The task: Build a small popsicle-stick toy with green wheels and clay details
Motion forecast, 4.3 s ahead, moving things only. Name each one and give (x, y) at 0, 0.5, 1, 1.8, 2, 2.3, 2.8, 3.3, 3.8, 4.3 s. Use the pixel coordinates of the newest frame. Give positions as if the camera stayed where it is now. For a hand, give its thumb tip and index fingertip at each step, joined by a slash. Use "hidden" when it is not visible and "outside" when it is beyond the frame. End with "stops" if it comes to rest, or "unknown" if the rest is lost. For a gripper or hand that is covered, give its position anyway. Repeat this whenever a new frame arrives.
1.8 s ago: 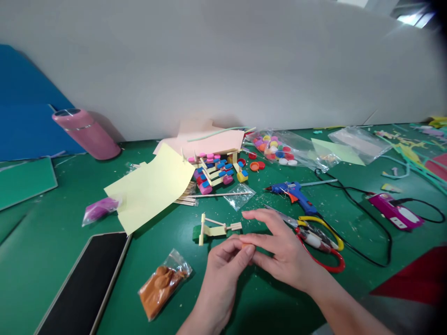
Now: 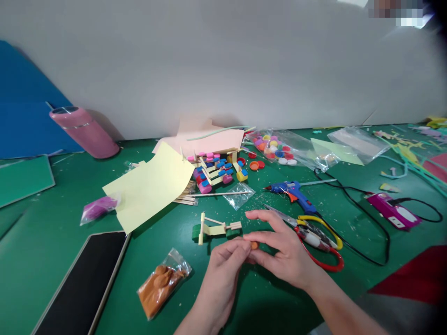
small orange clay piece: (254, 246) (253, 246) (252, 245) (257, 250) (257, 250) (252, 248) (252, 244) (244, 240) (248, 242) (252, 247)
left hand: (251, 242)/(258, 249) (244, 238)/(253, 245) (247, 240)/(255, 246) (248, 239)/(254, 246) (252, 244)/(256, 253) (250, 242)/(255, 250) (248, 241)/(254, 247) (243, 237)/(247, 242) (246, 239)/(250, 245) (248, 240)/(252, 251)
right hand: (251, 251)/(243, 240) (251, 253)/(244, 245) (253, 253)/(247, 244) (254, 258)/(252, 250) (254, 256)/(249, 249) (250, 264)/(242, 237) (255, 254)/(246, 233) (254, 259)/(246, 231) (251, 254)/(246, 232) (249, 256)/(244, 245)

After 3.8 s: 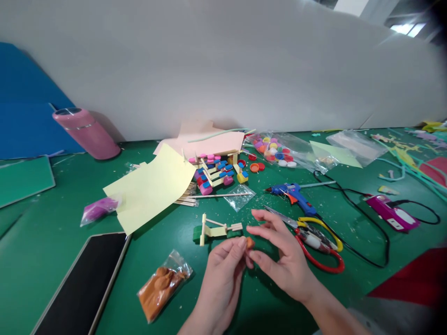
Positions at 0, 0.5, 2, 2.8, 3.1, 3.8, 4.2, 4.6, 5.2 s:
right hand: (253, 255)/(247, 232) (250, 257)/(246, 246) (251, 255)/(242, 242) (250, 258)/(241, 241) (256, 251)/(248, 238) (255, 254)/(247, 243) (256, 253)/(248, 235) (255, 252)/(247, 240) (254, 250)/(248, 240)

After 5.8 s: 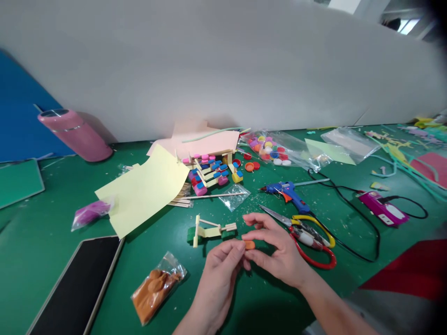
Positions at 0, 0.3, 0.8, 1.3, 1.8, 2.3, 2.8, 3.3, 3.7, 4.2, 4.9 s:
small orange clay piece: (249, 245) (247, 246) (239, 245) (239, 244) (242, 244) (249, 243) (250, 247) (248, 248) (248, 244) (245, 246) (250, 249)
left hand: (244, 241)/(251, 250) (241, 237)/(253, 245) (247, 245)/(250, 243) (246, 244)/(250, 241) (250, 244)/(254, 248) (245, 243)/(252, 247) (245, 242)/(249, 253) (245, 242)/(246, 254) (242, 239)/(246, 247) (252, 250)/(249, 245) (257, 254)/(255, 247)
right hand: (248, 255)/(242, 241) (248, 253)/(240, 242) (248, 259)/(240, 235) (251, 254)/(245, 229) (247, 253)/(238, 241) (248, 250)/(242, 240) (247, 254)/(241, 244) (248, 255)/(241, 241) stops

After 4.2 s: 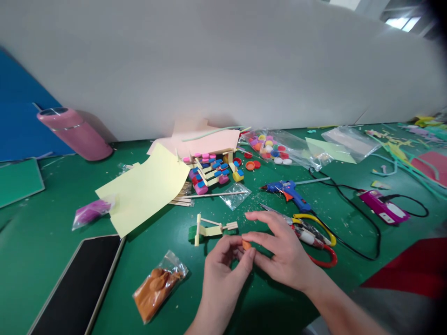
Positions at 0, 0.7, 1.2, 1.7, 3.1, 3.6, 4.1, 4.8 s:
small orange clay piece: (247, 245) (252, 247) (249, 245) (256, 252) (258, 256) stops
blue hot glue gun: (288, 191) (288, 191) (288, 191) (293, 183) (269, 212) stops
left hand: (253, 249)/(250, 244) (258, 253)/(256, 246) (255, 247)/(253, 241) (263, 258)/(260, 247) (265, 264)/(262, 249) (265, 265)/(261, 249) stops
right hand: (251, 249)/(243, 240) (254, 254)/(246, 240) (292, 209)/(291, 198) (296, 198)/(297, 199) (279, 233)/(271, 218) (279, 233)/(271, 223) stops

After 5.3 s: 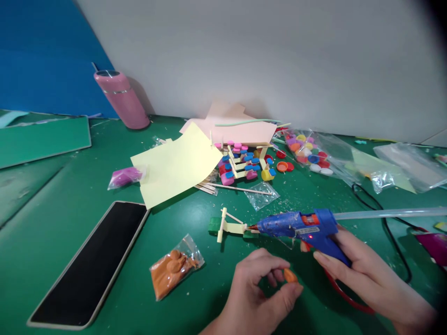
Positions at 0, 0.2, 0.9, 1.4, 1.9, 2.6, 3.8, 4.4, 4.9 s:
small orange clay piece: (290, 276) (291, 278) (282, 260) (269, 263) (265, 260) (250, 225) (246, 226) stops
blue hot glue gun: (312, 228) (308, 229) (328, 208) stops
left hand: (301, 290)/(297, 270) (302, 291)/(299, 272) (290, 268)/(288, 258) (282, 271)/(277, 267) (264, 254)/(266, 264) (249, 249)/(254, 250) (248, 249)/(250, 244) (248, 254)/(244, 238) (250, 256)/(239, 228)
right hand: (318, 257)/(305, 240) (316, 258)/(304, 237) (340, 219)/(342, 214) (274, 274)/(269, 266) (263, 270)/(267, 250) (252, 230)/(248, 219) (249, 230)/(243, 219) (255, 231)/(247, 216) (252, 232)/(240, 223)

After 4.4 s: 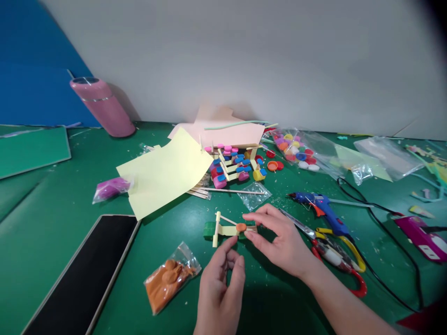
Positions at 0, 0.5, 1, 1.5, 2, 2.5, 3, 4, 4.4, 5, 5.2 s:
left hand: (244, 256)/(240, 240) (247, 258)/(234, 231) (246, 255)/(235, 232) (246, 256)/(236, 233) (246, 255)/(236, 234) (246, 255)/(236, 233) stops
right hand: (250, 233)/(241, 218) (247, 234)/(235, 226) (247, 235)/(235, 225) (248, 237)/(236, 226) (250, 239)/(236, 226) (253, 232)/(243, 219) (249, 237)/(236, 228) stops

